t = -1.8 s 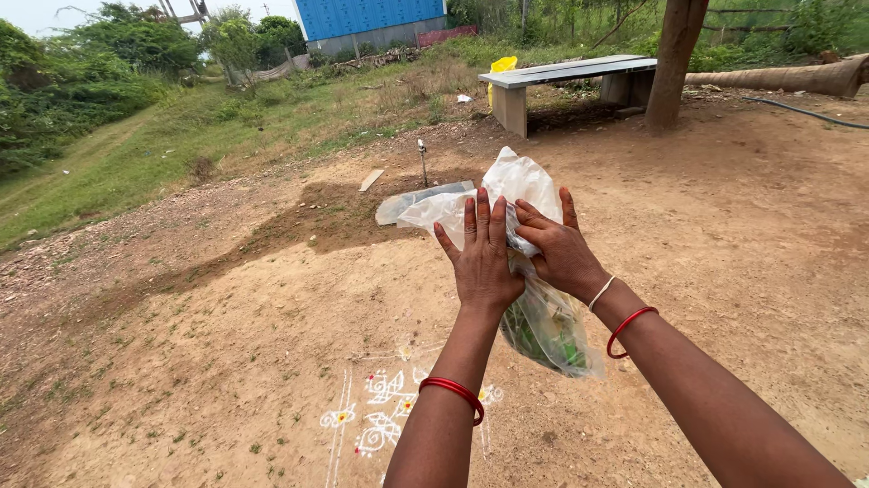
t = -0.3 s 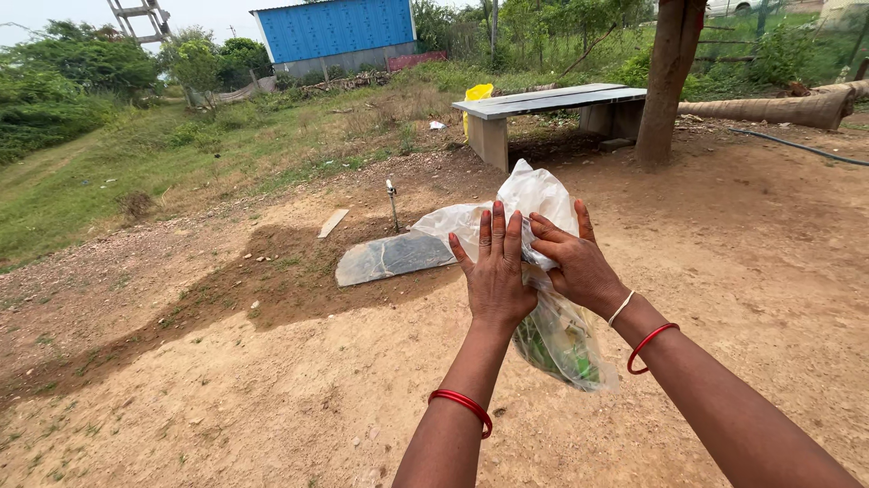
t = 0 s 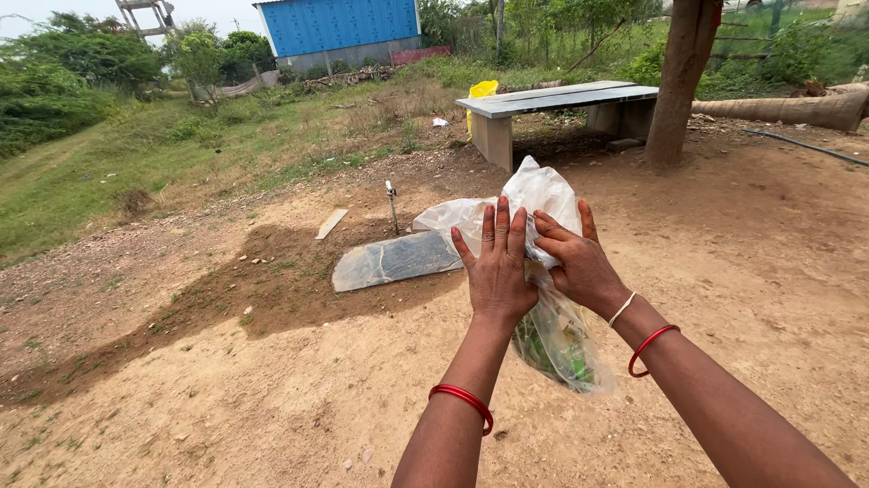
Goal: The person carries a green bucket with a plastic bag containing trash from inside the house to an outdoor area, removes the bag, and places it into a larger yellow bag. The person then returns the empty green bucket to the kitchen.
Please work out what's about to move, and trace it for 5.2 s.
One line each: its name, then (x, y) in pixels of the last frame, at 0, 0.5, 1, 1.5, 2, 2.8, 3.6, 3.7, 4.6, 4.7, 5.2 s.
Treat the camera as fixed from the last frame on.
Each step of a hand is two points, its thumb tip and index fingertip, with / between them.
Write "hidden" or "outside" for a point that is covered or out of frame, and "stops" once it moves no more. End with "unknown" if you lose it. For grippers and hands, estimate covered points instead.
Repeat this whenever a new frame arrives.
clear plastic bag of trash: (543, 278) (508, 202) (492, 173) (494, 139) (495, 121) (480, 104) (486, 87) (486, 88) (476, 83) stops
left hand: (525, 278)/(521, 205) (495, 205)/(489, 153) (481, 174)/(478, 134) (487, 141)/(484, 106) (489, 123)/(487, 91) (478, 103)/(475, 78) (483, 87)/(481, 66) (483, 87)/(481, 66) (472, 83)/(471, 65) stops
right hand: (553, 261)/(529, 246) (509, 191)/(498, 184) (501, 166)/(485, 158) (501, 132)/(491, 127) (501, 115)/(493, 111) (487, 98)/(479, 94) (490, 83)/(484, 79) (489, 83)/(483, 79) (480, 80)/(475, 76) stops

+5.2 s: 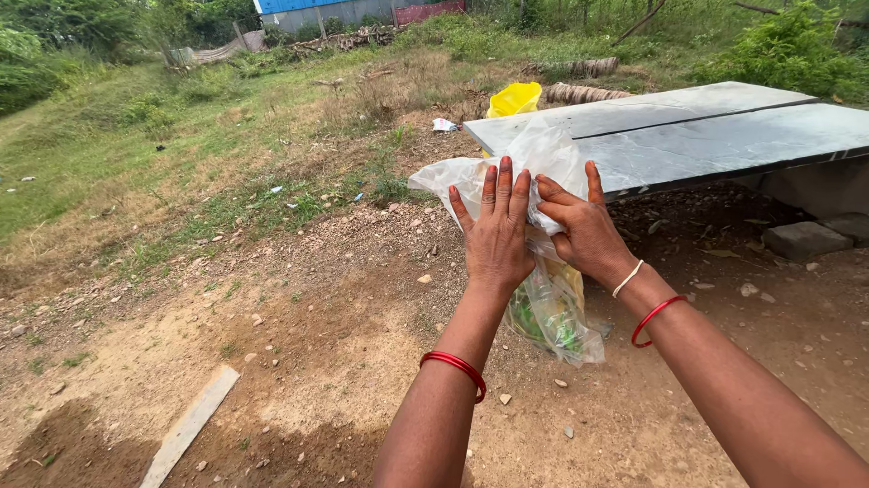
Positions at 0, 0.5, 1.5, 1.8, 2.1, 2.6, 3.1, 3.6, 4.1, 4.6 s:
clear plastic bag of trash: (542, 244) (513, 177) (494, 113) (493, 100) (492, 93) (478, 82) (475, 76) (482, 64) (491, 57) (492, 49)
left hand: (521, 244)/(523, 169) (498, 179)/(497, 120) (483, 113)/(482, 73) (483, 99)/(483, 63) (484, 91)/(483, 58) (472, 80)/(470, 51) (468, 74)/(467, 47) (476, 63)/(476, 39) (485, 55)/(486, 32) (487, 46)/(487, 26)
right hand: (561, 230)/(534, 209) (528, 167)/(508, 152) (506, 109)/(491, 98) (504, 97)/(491, 88) (503, 89)/(491, 80) (486, 79)/(477, 72) (482, 72)/(473, 66) (489, 62)/(481, 56) (499, 54)/(491, 49) (499, 46)/(492, 41)

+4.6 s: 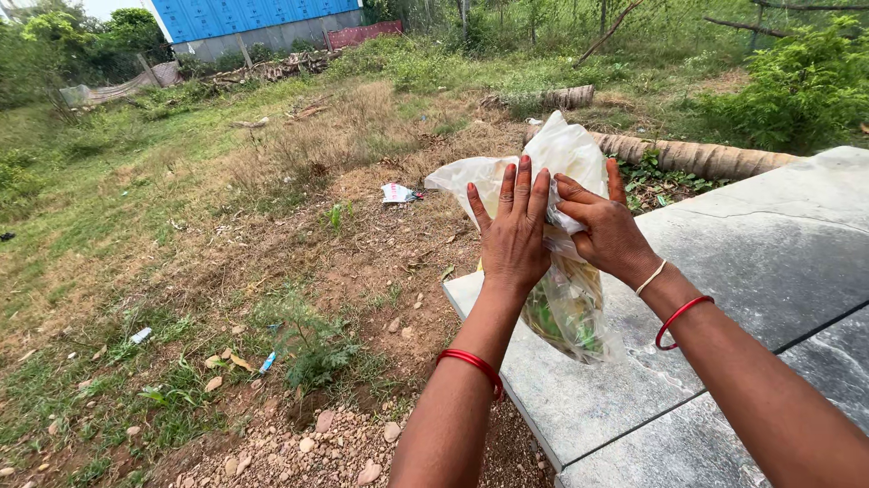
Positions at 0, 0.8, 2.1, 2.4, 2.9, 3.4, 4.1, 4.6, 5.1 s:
clear plastic bag of trash: (559, 241) (508, 174) (521, 168) (524, 161) (518, 217) (523, 183) (514, 228) hidden hidden
large yellow bag: (673, 428) (673, 428) (673, 428) (673, 428) (673, 428) (514, 223) (529, 220) (524, 218) (526, 211)
left hand: (537, 229)/(542, 170) (508, 181)/(506, 132) (502, 199)/(491, 163) (494, 211)/(485, 184) (491, 223)/(482, 202) (499, 236)/(495, 225) (500, 235)/(494, 225) (505, 227)/(499, 214) (515, 215)/(509, 196)
right hand: (580, 227)/(554, 208) (534, 174)/(518, 162) (533, 169)/(540, 159) (534, 167)/(544, 157) (529, 209)/(538, 210) (536, 171)/(543, 170) (527, 228)/(525, 229) (531, 225)/(528, 225) (529, 204)/(528, 202)

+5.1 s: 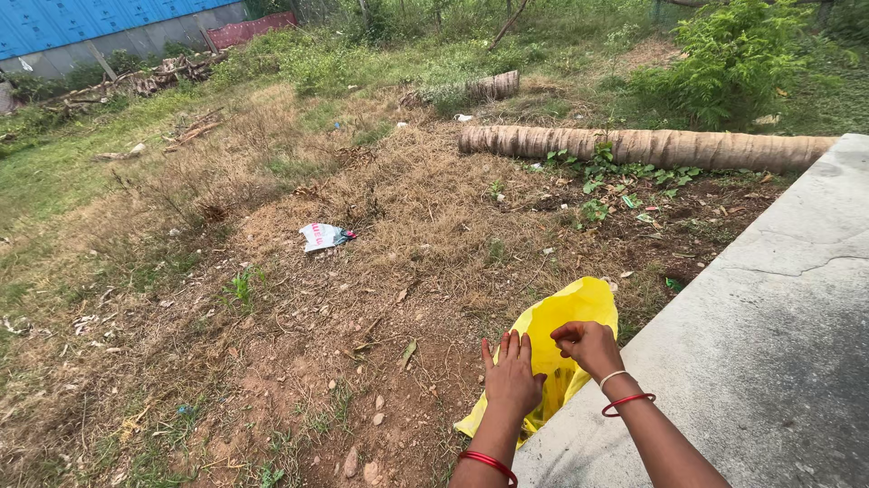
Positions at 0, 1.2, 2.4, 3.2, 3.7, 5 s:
large yellow bag: (554, 352) (559, 379) (559, 379) (559, 379) hidden hidden
left hand: (544, 376)/(522, 333) (601, 361)/(556, 303) outside/(327, 465) unknown
right hand: (559, 342)/(555, 337) (606, 355)/(627, 287) outside/(446, 382) outside unknown

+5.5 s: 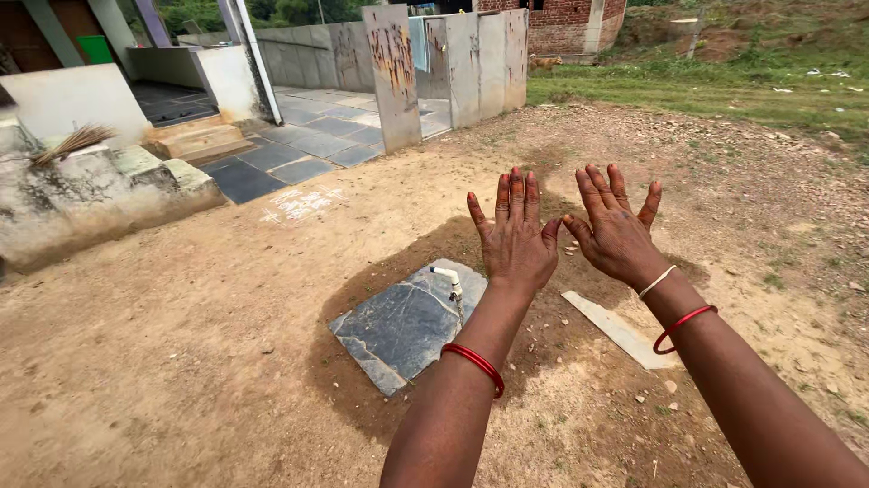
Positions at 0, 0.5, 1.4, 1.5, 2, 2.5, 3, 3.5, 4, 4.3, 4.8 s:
left hand: (557, 215)/(528, 172) (395, 209)/(363, 175) (292, 167)/(264, 146) (285, 166)/(257, 145) (246, 154)/(222, 135) (212, 146)/(190, 131) (201, 129)/(181, 115) (192, 121)/(175, 110) (173, 116)/(157, 106) (167, 114)/(152, 104) (167, 107)/(153, 98)
right hand: (568, 218)/(584, 172) (405, 211)/(413, 169) (300, 169)/(301, 141) (293, 168)/(293, 140) (255, 157)/(256, 133) (222, 150)/(222, 129) (207, 131)/(206, 110) (199, 124)/(198, 107) (180, 120)/(181, 105) (174, 118)/(175, 104) (176, 112)/(176, 99)

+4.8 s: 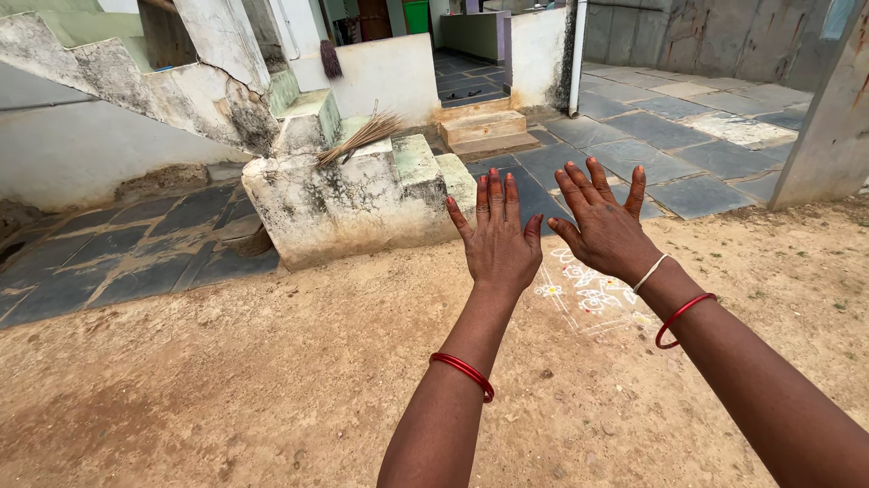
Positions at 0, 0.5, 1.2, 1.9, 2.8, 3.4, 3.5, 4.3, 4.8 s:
left hand: (539, 215)/(507, 176) (517, 166)/(495, 139) (488, 129)/(473, 109) (503, 96)/(492, 80) (507, 81)/(499, 69) (520, 70)/(512, 59) (523, 66)/(516, 56) (519, 63)/(512, 55) (513, 57)/(506, 49)
right hand: (554, 222)/(564, 176) (526, 174)/(534, 140) (495, 136)/(503, 111) (510, 101)/(516, 81) (511, 84)/(516, 68) (525, 73)/(530, 59) (530, 69)/(535, 55) (523, 66)/(526, 56) (517, 60)/(519, 50)

